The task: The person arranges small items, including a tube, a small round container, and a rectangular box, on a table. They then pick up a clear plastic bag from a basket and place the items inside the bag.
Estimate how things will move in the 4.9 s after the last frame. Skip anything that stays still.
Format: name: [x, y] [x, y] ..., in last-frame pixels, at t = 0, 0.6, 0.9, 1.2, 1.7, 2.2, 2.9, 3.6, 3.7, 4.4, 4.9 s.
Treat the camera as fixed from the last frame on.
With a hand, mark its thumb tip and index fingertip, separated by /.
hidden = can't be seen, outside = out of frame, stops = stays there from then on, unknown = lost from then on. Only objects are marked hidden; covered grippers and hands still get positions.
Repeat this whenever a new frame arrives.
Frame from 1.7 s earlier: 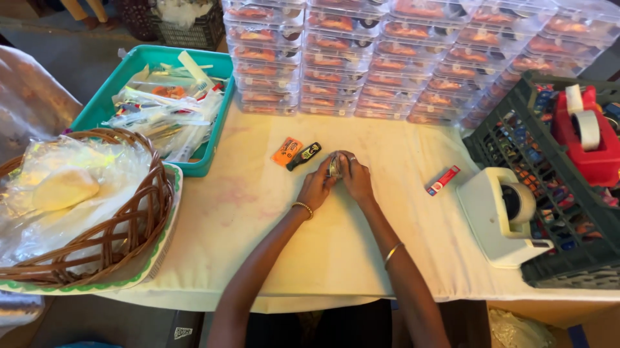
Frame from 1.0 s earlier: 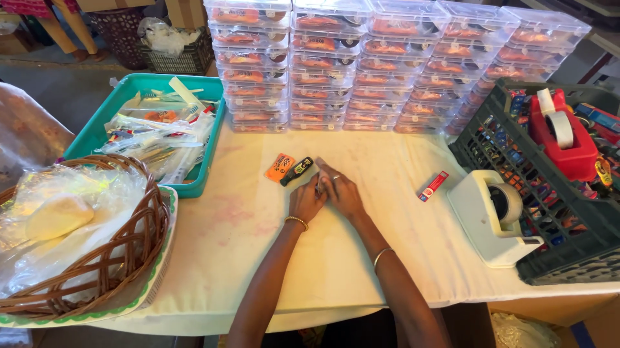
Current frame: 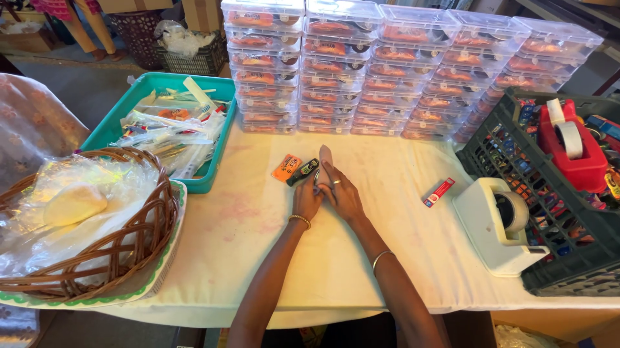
small brownish wiping cloth: [325, 159] [329, 175] [324, 160] [323, 160] [324, 165] [325, 161] [329, 169] [330, 165] [331, 166] [338, 178] [329, 171]
left hand: [324, 189]/[319, 169] [321, 187]/[322, 164] [319, 187]/[317, 167] [318, 190]/[315, 166] [324, 188]/[325, 166] [325, 185]/[322, 167] [325, 191]/[327, 171] [330, 189]/[322, 170] [331, 191]/[325, 174] [329, 200]/[328, 176] [330, 194]/[324, 173]
right hand: [319, 185]/[327, 160] [323, 180]/[332, 164] [319, 183]/[328, 160] [320, 181]/[326, 155] [330, 173]/[334, 156] [325, 174]/[331, 155] [332, 171]/[332, 164] [339, 171]/[333, 170] [341, 172]/[334, 172] [338, 173]/[335, 185] [338, 171]/[334, 177]

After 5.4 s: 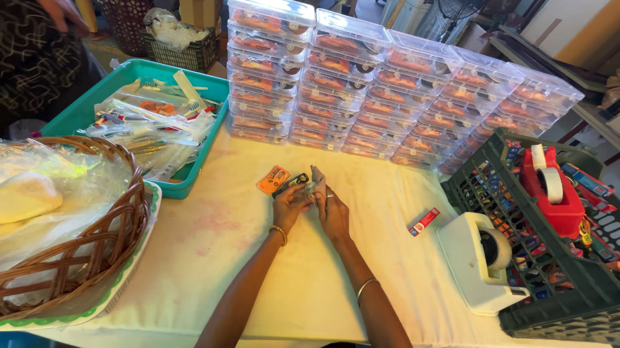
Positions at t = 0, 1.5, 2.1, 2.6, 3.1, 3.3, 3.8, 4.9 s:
small round shiny container: [310, 190] [325, 201] [313, 187] [302, 190] [307, 189] [309, 189] [315, 202] hidden
small brownish wiping cloth: [318, 181] [330, 190] [321, 178] [309, 178] [311, 182] [311, 175] [316, 188] [309, 183]
left hand: [311, 197]/[308, 185] [316, 208]/[327, 195] [309, 188]/[311, 181] [299, 185]/[306, 183] [311, 194]/[313, 186] [310, 192]/[310, 180] [317, 209]/[323, 196] [301, 184]/[312, 192]
right hand: [319, 192]/[321, 182] [336, 187]/[325, 198] [326, 189]/[329, 176] [316, 198]/[316, 177] [316, 195]/[313, 177] [321, 192]/[321, 173] [322, 192]/[318, 182] [317, 200]/[320, 175]

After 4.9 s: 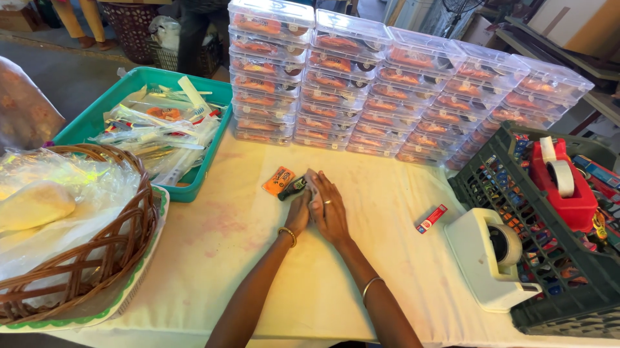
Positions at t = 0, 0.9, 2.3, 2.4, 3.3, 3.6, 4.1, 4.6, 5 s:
small brownish wiping cloth: [312, 184] [325, 188] [333, 187] [326, 187] [313, 193] [333, 185] [336, 184] [311, 195] [329, 186]
left hand: [305, 185]/[317, 193] [321, 194]/[324, 197] [324, 197]/[322, 185] [320, 195]/[319, 184] [319, 200]/[314, 208] [328, 211]/[329, 189] [331, 214]/[315, 183] [317, 206]/[317, 189] [320, 207]/[328, 187]
right hand: [321, 200]/[324, 175] [331, 191]/[324, 178] [336, 192]/[325, 180] [331, 192]/[321, 184] [313, 204]/[310, 182] [345, 188]/[326, 186] [334, 190]/[331, 184] [314, 205]/[310, 187] [336, 188]/[335, 176]

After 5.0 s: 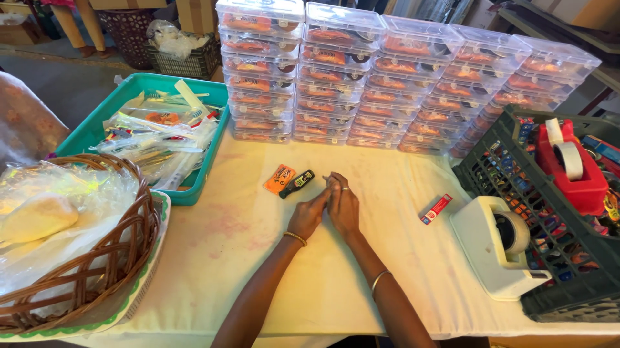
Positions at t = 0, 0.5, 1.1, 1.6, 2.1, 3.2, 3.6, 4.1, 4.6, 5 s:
small round shiny container: hidden hidden [316, 204] [330, 200] [332, 196] [279, 173] stops
small red and blue rectangular box: [435, 209] [435, 209] [435, 209] [435, 209] [435, 209] [361, 179] [315, 189] [315, 195] [315, 195] [323, 195]
small brownish wiping cloth: [327, 182] [320, 186] [320, 186] [332, 189] [339, 183] [361, 188] [324, 202] [338, 194] [326, 198] [316, 197]
left hand: [321, 204]/[327, 183] [320, 205]/[324, 195] [321, 204]/[320, 201] [319, 209]/[329, 192] [337, 211]/[331, 180] [301, 188]/[299, 165] [308, 197]/[311, 173] [318, 200]/[313, 190] [308, 187]/[304, 187] [312, 189]/[311, 186]
right hand: [334, 184]/[334, 172] [319, 193]/[316, 179] [323, 191]/[320, 178] [343, 184]/[327, 182] [347, 180]/[339, 194] [368, 197]/[362, 184] [327, 213]/[324, 191] [336, 194]/[354, 169] [324, 206]/[327, 187] [319, 208]/[317, 183]

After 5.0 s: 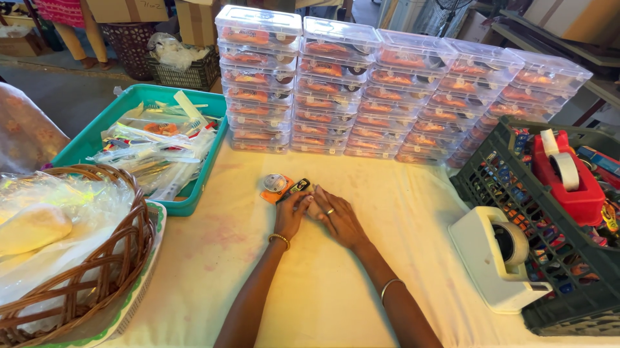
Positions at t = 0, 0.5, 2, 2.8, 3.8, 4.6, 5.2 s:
small red and blue rectangular box: [322, 204] [332, 204] [307, 198] [300, 195] [303, 194] [324, 202] [309, 190]
small brownish wiping cloth: [315, 206] [313, 205] [325, 207] [318, 202] [317, 203] [347, 204] [329, 203]
left hand: [311, 198]/[310, 195] [309, 213]/[316, 194] [296, 190]/[303, 189] [298, 190]/[303, 188] [291, 187]/[296, 186] [308, 198]/[312, 196] [306, 195]/[309, 195]
right hand: [318, 217]/[316, 192] [317, 213]/[316, 190] [319, 212]/[323, 194] [320, 211]/[320, 190] [314, 213]/[321, 194] [342, 195]/[343, 189] [316, 209]/[335, 202]

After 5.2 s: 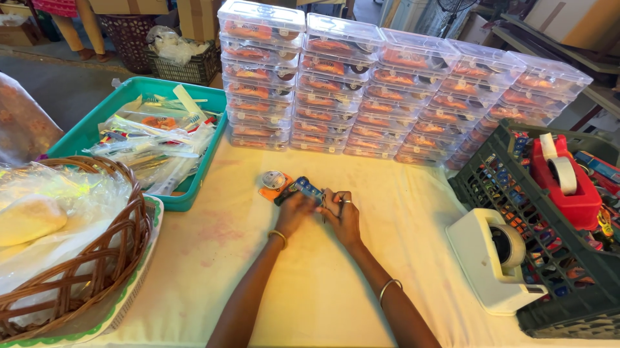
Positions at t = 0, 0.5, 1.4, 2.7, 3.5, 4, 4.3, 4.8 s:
small red and blue rectangular box: [310, 189] [303, 178] [326, 194] [330, 201] [306, 205] [310, 206] [313, 206] [322, 205]
small brownish wiping cloth: [330, 203] [330, 201] [317, 202] [316, 202] [318, 209] [314, 211] [325, 210] [338, 219]
left hand: [306, 195]/[309, 195] [310, 196]/[309, 190] [311, 198]/[318, 210] [311, 215]/[313, 185] [309, 194]/[303, 196] [309, 197]/[306, 202] [313, 197]/[309, 199] [316, 202]/[318, 192]
right hand: [317, 208]/[336, 202] [325, 206]/[329, 197] [314, 213]/[318, 194] [319, 211]/[322, 194] [318, 219]/[319, 196] [312, 223]/[315, 197] [322, 218]/[326, 197] [339, 203]/[334, 214]

